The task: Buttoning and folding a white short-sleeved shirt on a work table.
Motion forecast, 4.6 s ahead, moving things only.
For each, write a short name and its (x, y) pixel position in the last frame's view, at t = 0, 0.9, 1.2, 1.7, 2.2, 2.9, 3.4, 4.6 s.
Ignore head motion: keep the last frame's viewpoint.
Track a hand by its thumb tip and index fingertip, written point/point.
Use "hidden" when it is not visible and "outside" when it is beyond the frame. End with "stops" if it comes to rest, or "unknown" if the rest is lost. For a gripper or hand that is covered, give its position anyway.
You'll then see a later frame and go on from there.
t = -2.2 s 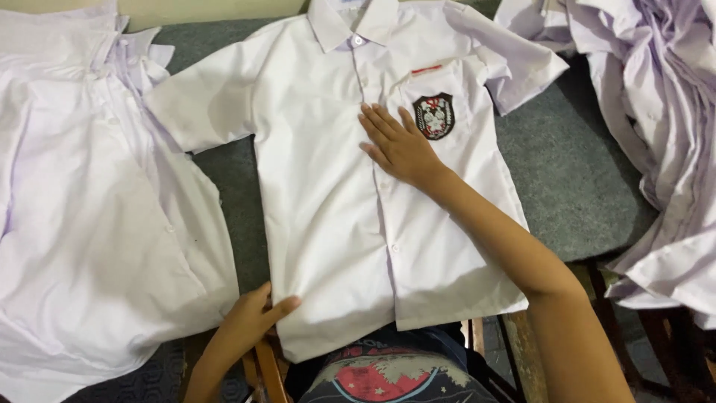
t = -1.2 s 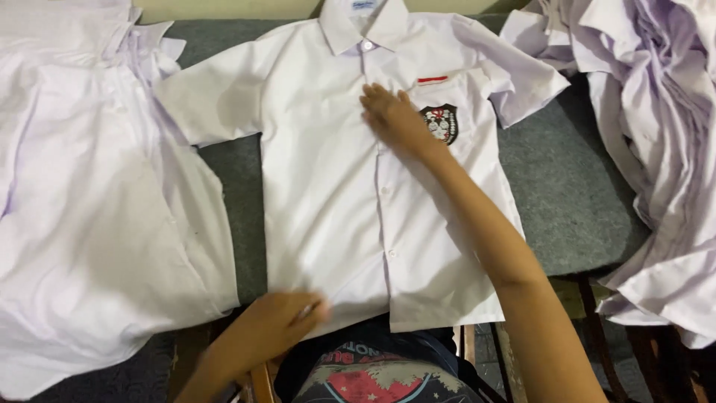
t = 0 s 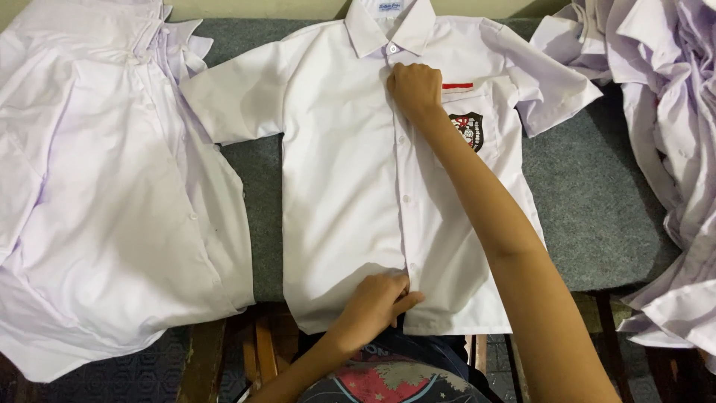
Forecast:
white short-sleeved shirt with pocket badge: (401, 179) (402, 180) (402, 181) (406, 180) (406, 180) (427, 182) (389, 202) (387, 215)
black and pink thread snips: hidden hidden hidden hidden hidden hidden (543, 250) (533, 232)
left hand: (424, 296)/(403, 307) (425, 320)/(393, 325) (423, 327)/(398, 336) (386, 219)/(384, 186) (318, 225)/(316, 207) (370, 243)/(366, 204) (343, 105)/(398, 75) (337, 180)/(358, 151)
right hand: (399, 74)/(403, 84) (406, 130)/(395, 108) (404, 127)/(392, 104) (398, 180)/(400, 148) (493, 159)/(498, 153) (486, 101)/(508, 68) (380, 202)/(359, 173) (515, 236)/(545, 238)

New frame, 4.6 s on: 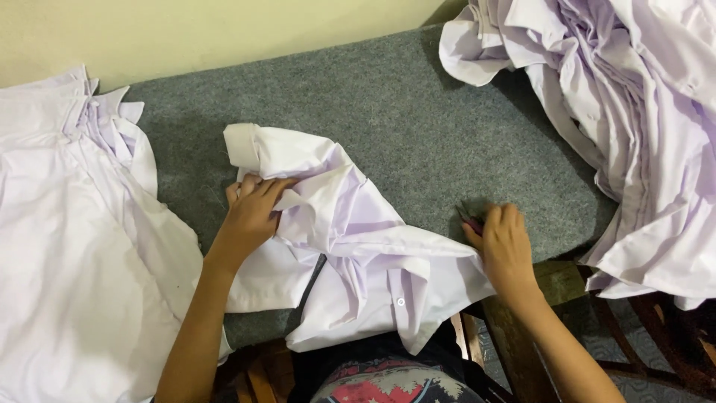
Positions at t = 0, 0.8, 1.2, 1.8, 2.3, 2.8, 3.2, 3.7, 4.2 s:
white short-sleeved shirt with pocket badge: (341, 235) (338, 232) (342, 223) (321, 77) (352, 164) (360, 213) (358, 206) (354, 177) (350, 183)
black and pink thread snips: (472, 222) (481, 156) (485, 173) (485, 173) hidden hidden hidden hidden hidden
left hand: (282, 214)/(296, 182) (269, 186)/(278, 180) (264, 141)/(262, 144) (180, 77)/(180, 81) (210, 250)/(197, 252) (173, 189)/(170, 189) (211, 135)/(200, 168) (144, 111)/(116, 113) (197, 222)/(249, 204)
right hand: (464, 228)/(490, 223) (468, 165)/(478, 156) (409, 262)/(404, 240) (494, 21)/(446, 3) (471, 181)/(423, 164) (475, 131)/(490, 114) (463, 106)/(461, 103) (565, 30)/outside (489, 155)/(488, 128)

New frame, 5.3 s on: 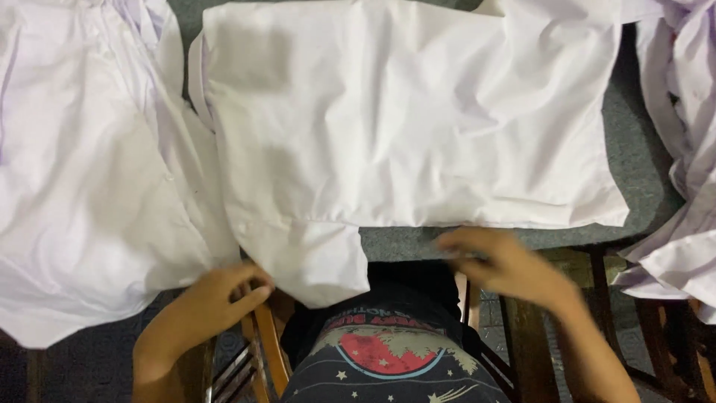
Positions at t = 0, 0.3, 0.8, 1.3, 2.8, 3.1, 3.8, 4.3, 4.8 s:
white short-sleeved shirt with pocket badge: (403, 123) (406, 124) (402, 113) (404, 95) (403, 94) (400, 113) (400, 124) stops
left hand: (271, 293)/(275, 293) (268, 252)/(274, 265) (253, 183)/(233, 145) (274, 127)/(241, 109) (258, 189)/(292, 175) (236, 269)/(259, 276) (226, 188)/(223, 212) (226, 192)/(201, 189) (311, 308)/(303, 255)
right hand: (460, 262)/(436, 248) (363, 251)/(359, 247) (360, 186)/(357, 189) (363, 145)/(370, 142) (463, 179)/(454, 157) (501, 204)/(473, 177) (571, 188)/(614, 177) (596, 181)/(610, 175) (367, 203)/(360, 197)

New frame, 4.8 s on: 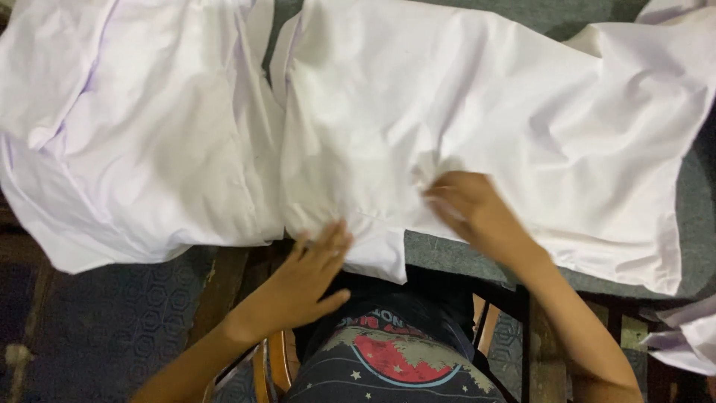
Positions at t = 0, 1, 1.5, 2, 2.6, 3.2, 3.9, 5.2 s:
white short-sleeved shirt with pocket badge: (475, 140) (475, 140) (469, 141) (473, 163) (487, 120) (481, 107) stops
left hand: (352, 297)/(353, 243) (321, 105)/(331, 95) outside (336, 17)/(333, 31) outside outside outside (422, 29)/(417, 14)
right hand: (432, 207)/(426, 199) (434, 223)/(424, 216) (589, 77)/(583, 69) (562, 158)/(557, 145) (652, 45)/(637, 34) outside (602, 12)/outside (519, 73)/(523, 45)

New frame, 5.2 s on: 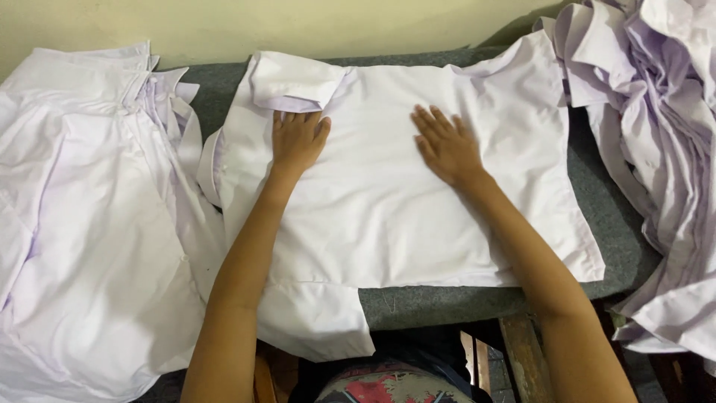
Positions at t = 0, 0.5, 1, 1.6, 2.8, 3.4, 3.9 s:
left hand: (329, 122)/(323, 109) (323, 119)/(315, 110) (321, 119)/(318, 117) (320, 113)/(314, 109) (273, 150)/(280, 128) (320, 232)/(315, 197) (323, 253)/(319, 221)
right hand: (416, 139)/(413, 116) (470, 109)/(475, 90) (470, 78)/(476, 54) (452, 82)/(452, 56) (331, 208)/(322, 178) (440, 222)/(436, 192) (389, 269)/(379, 238)

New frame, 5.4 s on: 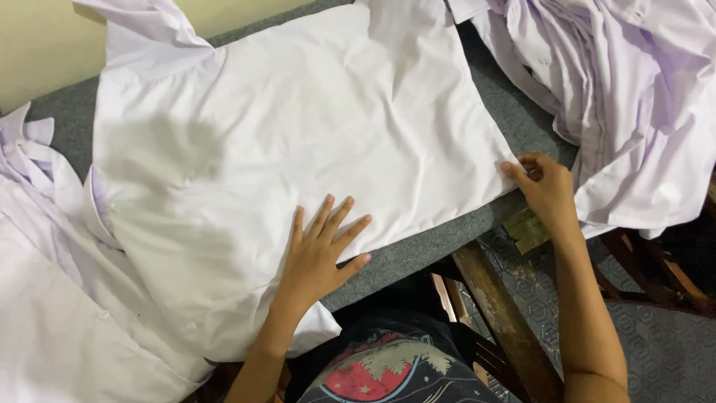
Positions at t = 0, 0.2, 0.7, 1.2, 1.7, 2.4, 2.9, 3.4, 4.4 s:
white short-sleeved shirt with pocket badge: (296, 151) (298, 148) (300, 151) (307, 153) (315, 154) (323, 168) (311, 179) stops
left hand: (370, 256)/(371, 216) (369, 255)/(368, 215) (336, 274)/(332, 251) (190, 311)/(139, 308) (152, 317)/(156, 305) (169, 343)/(176, 370) (199, 193)/(193, 166) (201, 170)/(195, 141) (262, 125)/(263, 96)
right hand: (506, 165)/(518, 163) (507, 166)/(518, 170) (502, 182)/(517, 176) (502, 175)/(518, 172) (523, 155)/(528, 165) (530, 190)/(537, 189) (289, 191)/(276, 188) (324, 129)/(310, 103) (396, 17)/outside

